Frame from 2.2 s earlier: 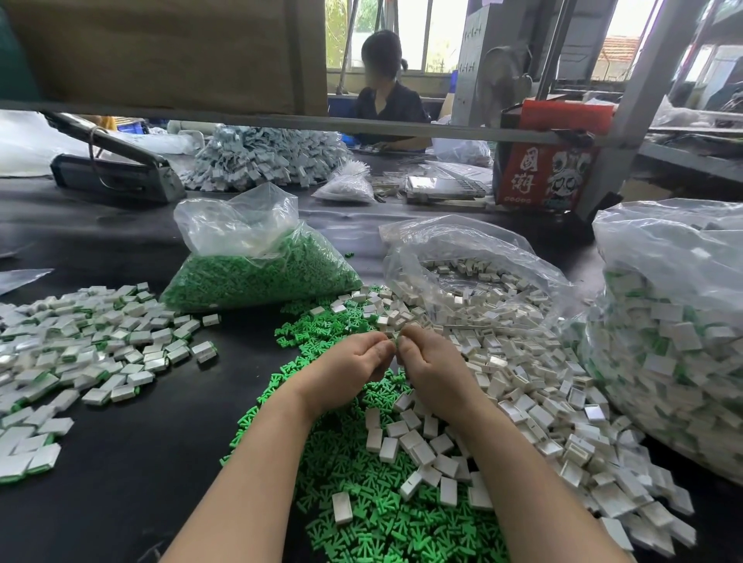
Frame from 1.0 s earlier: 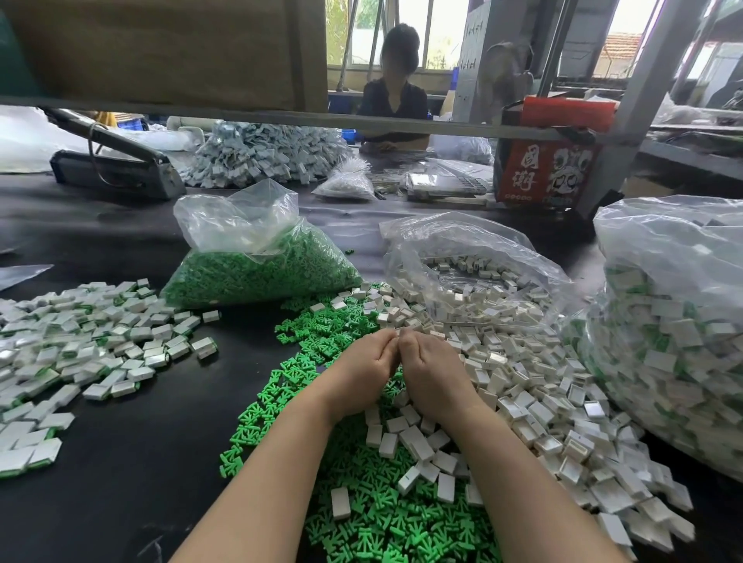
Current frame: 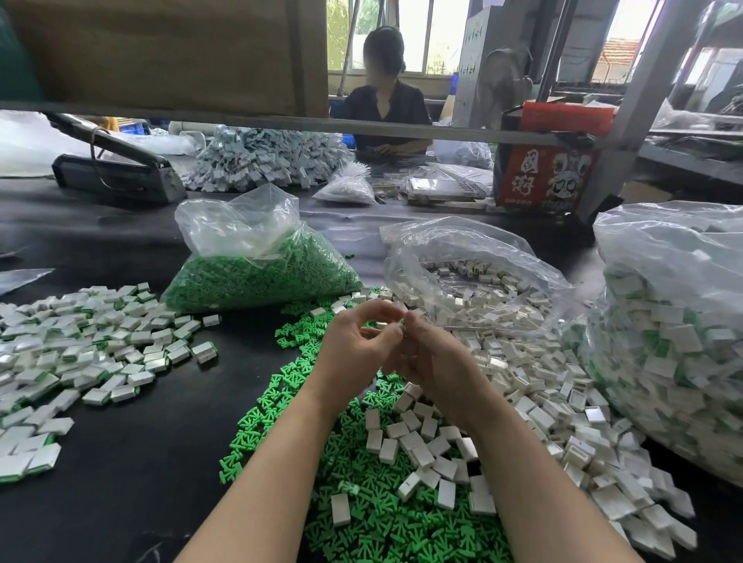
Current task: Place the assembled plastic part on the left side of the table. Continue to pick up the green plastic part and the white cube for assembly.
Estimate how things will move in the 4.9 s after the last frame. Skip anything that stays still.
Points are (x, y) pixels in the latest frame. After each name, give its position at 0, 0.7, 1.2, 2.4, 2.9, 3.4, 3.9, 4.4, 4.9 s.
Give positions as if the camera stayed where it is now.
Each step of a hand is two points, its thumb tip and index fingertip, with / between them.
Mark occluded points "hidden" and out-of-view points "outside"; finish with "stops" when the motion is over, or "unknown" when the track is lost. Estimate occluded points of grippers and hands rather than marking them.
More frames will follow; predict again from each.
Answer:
white plastic block with green insert: (402, 324) (404, 318) (402, 319) (218, 346) stops
small white plastic housing: hidden hidden hidden (431, 338) (386, 334) (380, 324) (371, 313) (381, 318) (383, 317)
small green plastic clip: hidden hidden hidden hidden hidden hidden (379, 371) (397, 320) (410, 315)
left hand: (401, 327)/(412, 323) (404, 330)/(406, 336) (389, 315)/(397, 315) (370, 350)/(371, 337) (389, 336)/(391, 330) (387, 332)/(371, 324) (376, 318)/(364, 310) (375, 319)/(377, 305) (385, 321)/(382, 313)
right hand: (406, 312)/(376, 331) (401, 322)/(379, 333) (413, 309)/(407, 353) (447, 362)/(432, 353) (383, 342)/(386, 320) (380, 363)/(384, 356) (374, 369)/(380, 365) (408, 327)/(398, 317) (407, 322)/(400, 304)

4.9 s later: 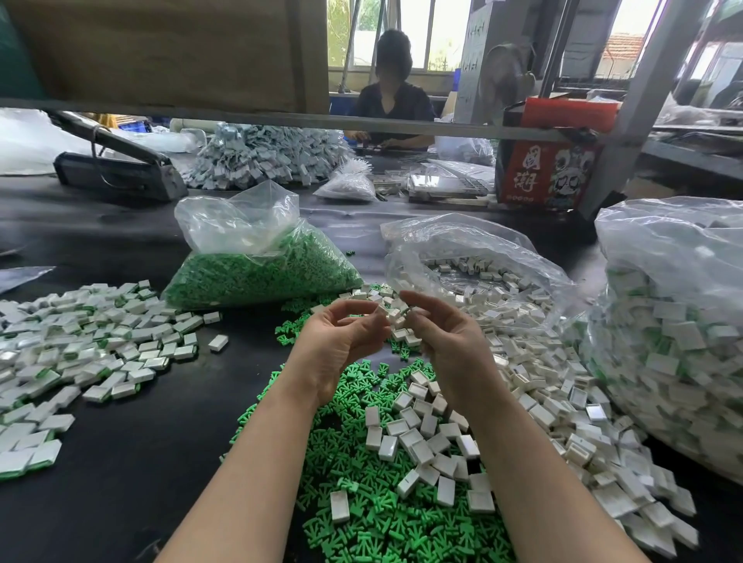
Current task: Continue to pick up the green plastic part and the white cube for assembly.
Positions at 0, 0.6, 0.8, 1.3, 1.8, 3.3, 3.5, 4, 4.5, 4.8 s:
small white plastic housing: (383, 313) (393, 323) (394, 323) (396, 320) (394, 326) (392, 334) (391, 332) (393, 334) (394, 337) (395, 327)
small green plastic clip: (410, 312) (402, 318) (401, 318) (402, 319) (397, 325) hidden (393, 332) hidden hidden hidden
left hand: (385, 317)/(382, 310) (399, 329)/(393, 324) (400, 328)/(394, 324) (399, 327)/(397, 322) (390, 330)/(392, 355) (392, 338)/(407, 352) (394, 334)/(408, 352) (397, 336)/(411, 352) (396, 342)/(411, 357) (400, 334)/(415, 344)
right hand: (407, 319)/(400, 300) (409, 312)/(410, 311) (410, 312)/(409, 312) (406, 315)/(405, 319) (400, 323)/(397, 347) (398, 332)/(394, 364) (394, 331)/(390, 359) (397, 325)/(388, 364) (396, 331)/(396, 376) (399, 318)/(387, 359)

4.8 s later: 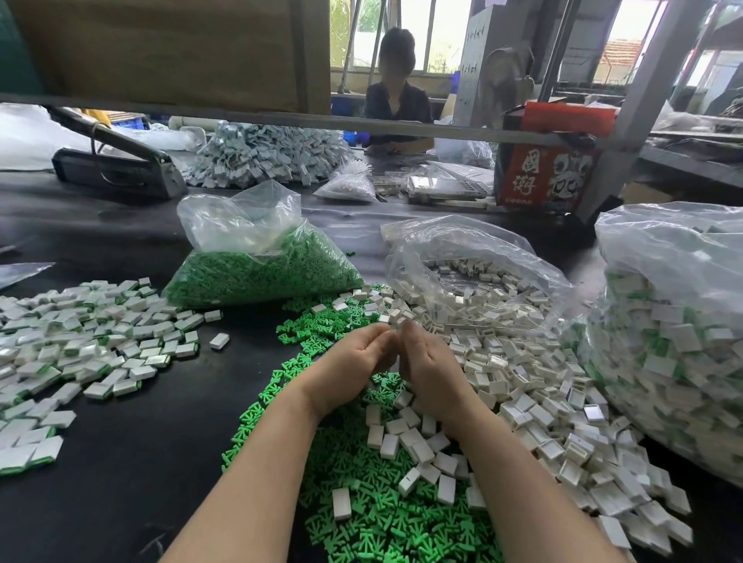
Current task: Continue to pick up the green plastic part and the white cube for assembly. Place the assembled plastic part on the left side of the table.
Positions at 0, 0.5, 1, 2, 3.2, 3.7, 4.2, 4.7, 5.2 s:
small white plastic housing: (397, 327) (403, 321) (408, 318) (410, 314) hidden (214, 335) stops
small green plastic clip: hidden (404, 317) hidden hidden hidden (214, 340) stops
small white plastic housing: hidden hidden hidden hidden hidden hidden (406, 336) (391, 330) (372, 305)
left hand: (401, 334)/(416, 344) (403, 321)/(421, 310) (401, 324)/(409, 323) (406, 322)/(416, 325) (242, 327)/(233, 318) (359, 351)/(353, 339) (358, 343)/(369, 342) (396, 334)/(394, 332) (367, 315)/(375, 302)
right hand: (401, 318)/(388, 359) (411, 303)/(374, 343) (402, 311)/(375, 320) (408, 311)/(380, 317) (431, 344)/(435, 340) (380, 356)/(384, 351) (400, 350)/(402, 335) (383, 335)/(386, 319) (369, 377)/(373, 368)

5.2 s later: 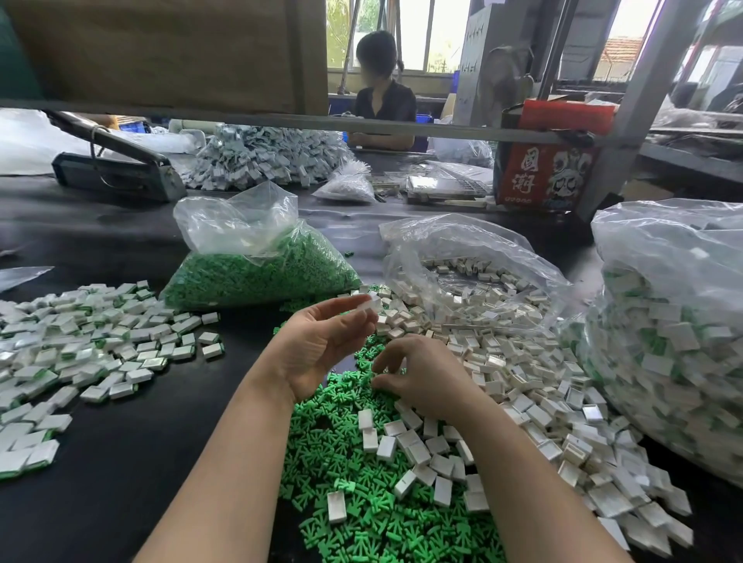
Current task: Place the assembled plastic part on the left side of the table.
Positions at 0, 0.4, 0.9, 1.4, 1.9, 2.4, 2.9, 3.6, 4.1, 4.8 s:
small white plastic housing: (368, 305) (361, 302) (370, 311) (378, 310) (382, 313) (391, 320) (394, 331) (390, 327) (395, 335) (393, 342)
small green plastic clip: (375, 378) (381, 339) (399, 321) (405, 311) (404, 310) (399, 316) (395, 327) (392, 328) hidden hidden
left hand: (363, 316)/(371, 302) (358, 302)/(367, 306) (367, 307)/(369, 311) (384, 315)/(393, 307) (382, 319)/(393, 309) (392, 325)/(389, 322) (389, 326)/(389, 322) (389, 330)/(393, 351) (399, 336)/(416, 349) (393, 350)/(411, 358)
right hand: (367, 378)/(370, 369) (380, 343)/(383, 339) (402, 327)/(399, 319) (405, 324)/(397, 311) (413, 317)/(405, 305) (403, 320)/(404, 312) (399, 323)/(396, 326) (396, 327)/(392, 357) (399, 337)/(407, 362) (395, 348)/(409, 367)

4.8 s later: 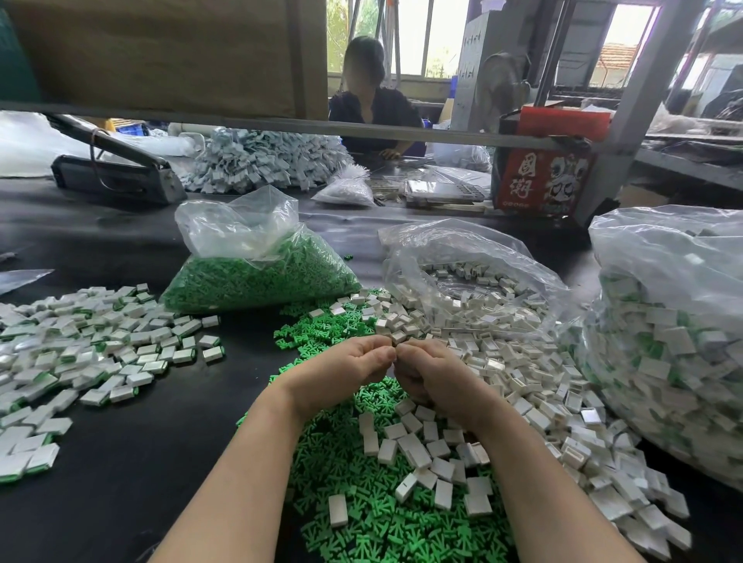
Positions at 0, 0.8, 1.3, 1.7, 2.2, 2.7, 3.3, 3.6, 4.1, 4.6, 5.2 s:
small white plastic housing: (394, 346) (393, 334) (393, 332) (393, 330) (394, 326) (396, 331) (397, 337) (398, 338) (399, 338) (397, 338) (397, 326)
left hand: (394, 353)/(411, 362) (400, 337)/(415, 345) (402, 342)/(416, 348) (391, 333)/(407, 339) (392, 332)/(407, 338) (396, 339)/(414, 342) (401, 344)/(416, 341) (400, 345)/(415, 343) (403, 348)/(415, 351) (402, 347)/(415, 351) (396, 320)/(410, 328)
right hand: (395, 351)/(409, 371) (396, 338)/(388, 363) (399, 335)/(388, 364) (397, 336)/(381, 346) (398, 325)/(392, 346) (395, 332)/(385, 359) (400, 333)/(388, 365) (400, 332)/(391, 368) (401, 337)/(392, 370) (400, 338)/(391, 369) (432, 301)/(403, 351)

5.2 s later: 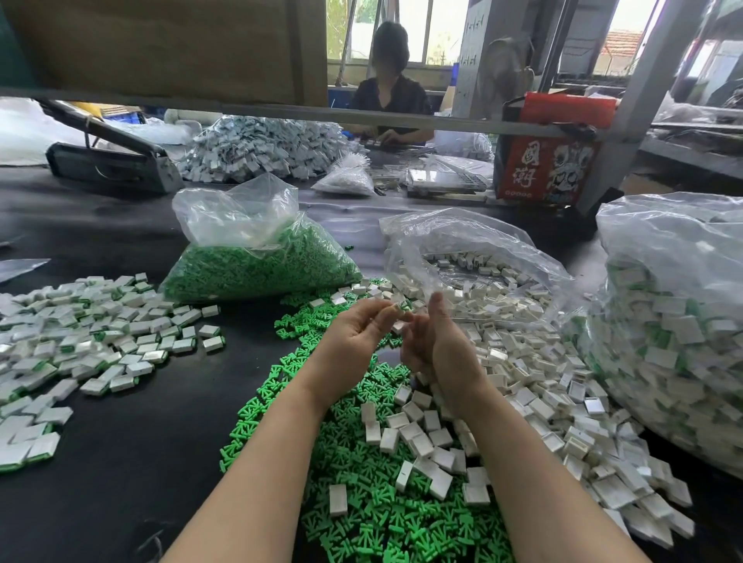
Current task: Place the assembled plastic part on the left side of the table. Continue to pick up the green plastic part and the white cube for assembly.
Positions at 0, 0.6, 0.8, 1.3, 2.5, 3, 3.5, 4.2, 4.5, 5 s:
left hand: (399, 309)/(414, 317) (393, 321)/(402, 339) (389, 326)/(402, 346) (403, 334)/(413, 349) (404, 317)/(418, 309) (400, 315)/(411, 315) (397, 314)/(406, 319) (402, 319)/(412, 324) (402, 321)/(411, 325) (405, 311)/(411, 310)
right hand: (436, 290)/(406, 340) (400, 317)/(398, 340) (399, 321)/(393, 349) (394, 320)/(390, 366) (418, 295)/(381, 337) (412, 297)/(376, 323) (402, 305)/(375, 314) (404, 303)/(382, 318) (403, 309)/(382, 324) (419, 305)/(386, 327)

